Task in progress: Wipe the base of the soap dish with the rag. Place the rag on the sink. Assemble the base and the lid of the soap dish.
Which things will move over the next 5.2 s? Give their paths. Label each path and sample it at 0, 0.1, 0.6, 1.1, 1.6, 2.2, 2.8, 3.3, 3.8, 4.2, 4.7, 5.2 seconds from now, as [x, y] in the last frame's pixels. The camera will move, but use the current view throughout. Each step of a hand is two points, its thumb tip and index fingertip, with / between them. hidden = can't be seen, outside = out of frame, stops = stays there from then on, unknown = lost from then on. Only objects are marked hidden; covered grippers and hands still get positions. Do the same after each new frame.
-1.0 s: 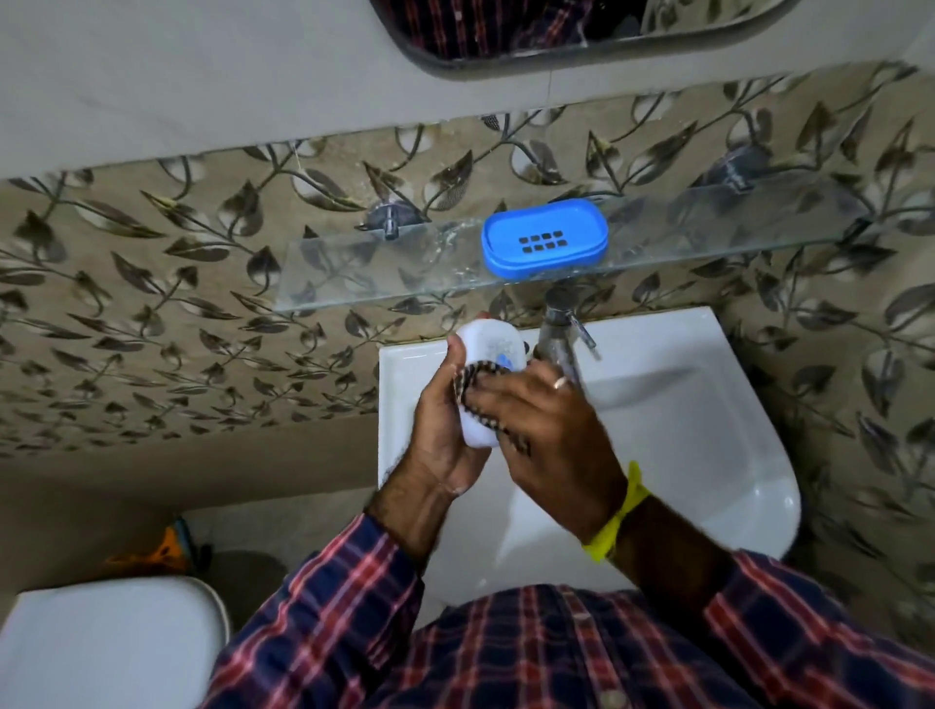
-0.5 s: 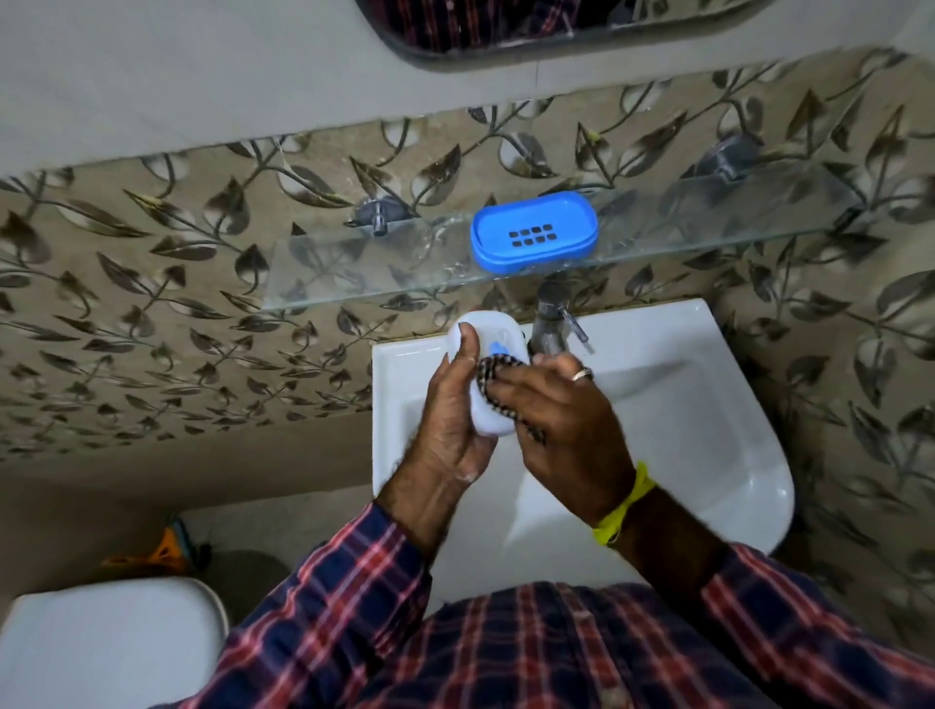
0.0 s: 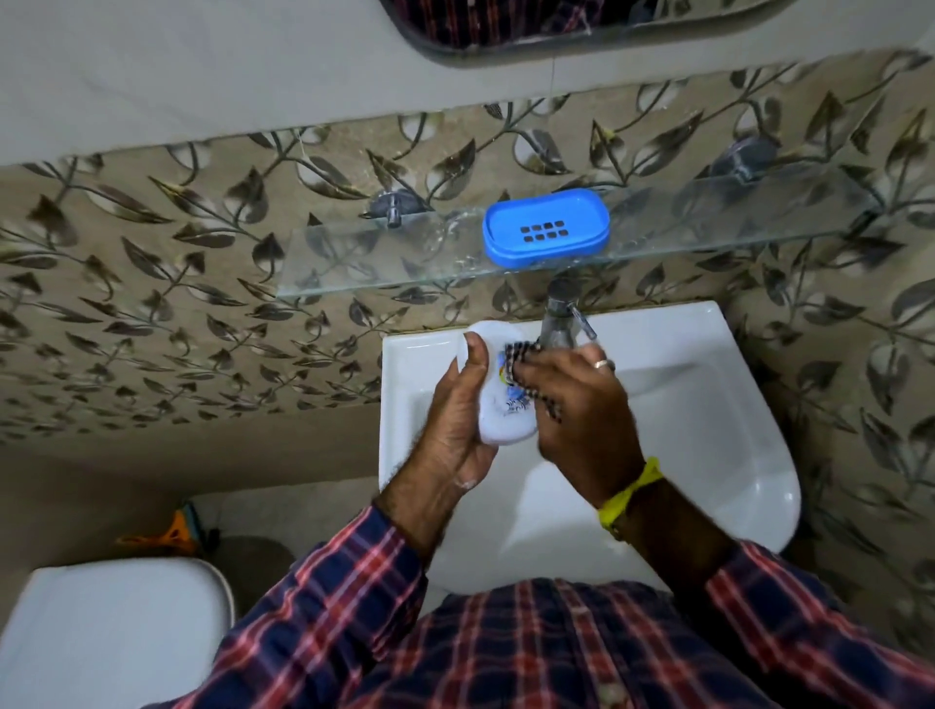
white soap dish lid: [501, 382] [505, 382] [498, 397] [460, 371] [475, 389] [478, 430] [392, 428] [390, 419] [421, 423] [442, 380] [476, 259] [496, 248]
blue soap dish base: [545, 228] [545, 228] [545, 228] [545, 228] [545, 228] [545, 228] [545, 228] [545, 228] [545, 228] [545, 228] [549, 225] [594, 261]
black and white checkered rag: [523, 373] [514, 362] [509, 348] [487, 444] [506, 411] [603, 457] [434, 394] [427, 356] [452, 357] stops
left hand: [488, 340]/[518, 356] [474, 341]/[525, 359] [431, 350]/[492, 352] [378, 336]/[473, 334] [481, 351]/[491, 345] [479, 386]/[471, 381] [381, 390]/[367, 393] [360, 392]/[388, 391] [419, 369]/[439, 380] [447, 335]/[433, 331] [498, 223]/[454, 200] [502, 209]/[489, 180]
right hand: [553, 387]/[524, 364] [535, 374]/[509, 350] [533, 357]/[504, 321] [522, 443]/[487, 430] [531, 415]/[495, 382] [586, 418]/[595, 405] [464, 356]/[475, 349] [475, 354]/[495, 342] [499, 375]/[503, 356] [530, 275]/[538, 272] [564, 263]/[567, 186] [599, 245]/[608, 179]

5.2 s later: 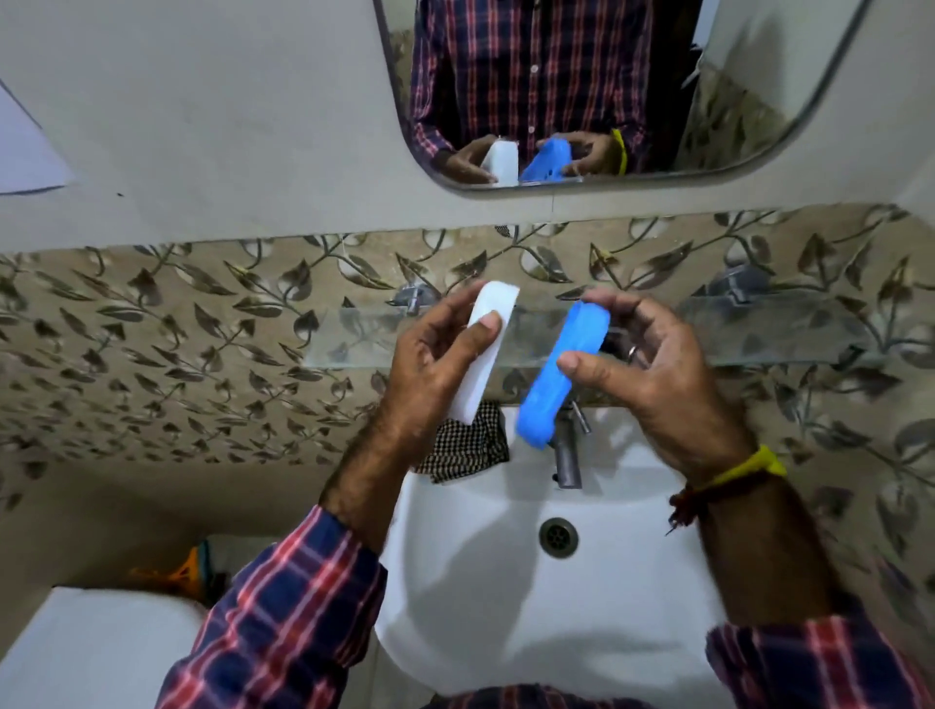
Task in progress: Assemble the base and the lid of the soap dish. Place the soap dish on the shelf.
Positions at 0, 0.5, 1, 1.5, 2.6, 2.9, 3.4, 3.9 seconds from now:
white soap dish lid: [482, 352] [516, 389] [507, 414] [526, 418] [559, 402] [562, 417] [533, 310] [537, 314]
blue soap dish base: [562, 374] [542, 402] [531, 421] [541, 434] [585, 423] [582, 436] [547, 347] [535, 346]
left hand: [485, 322]/[483, 294] [519, 352]/[525, 318] [506, 373]/[515, 336] [492, 364]/[533, 330] [586, 385]/[573, 345] [586, 389]/[564, 357] [530, 369]/[506, 260] [525, 363]/[490, 277]
right hand: [562, 363]/[582, 304] [550, 364]/[569, 324] [533, 375]/[549, 339] [545, 372]/[555, 346] [609, 357]/[585, 334] [609, 370]/[581, 349] [557, 338]/[577, 287] [561, 355]/[594, 304]

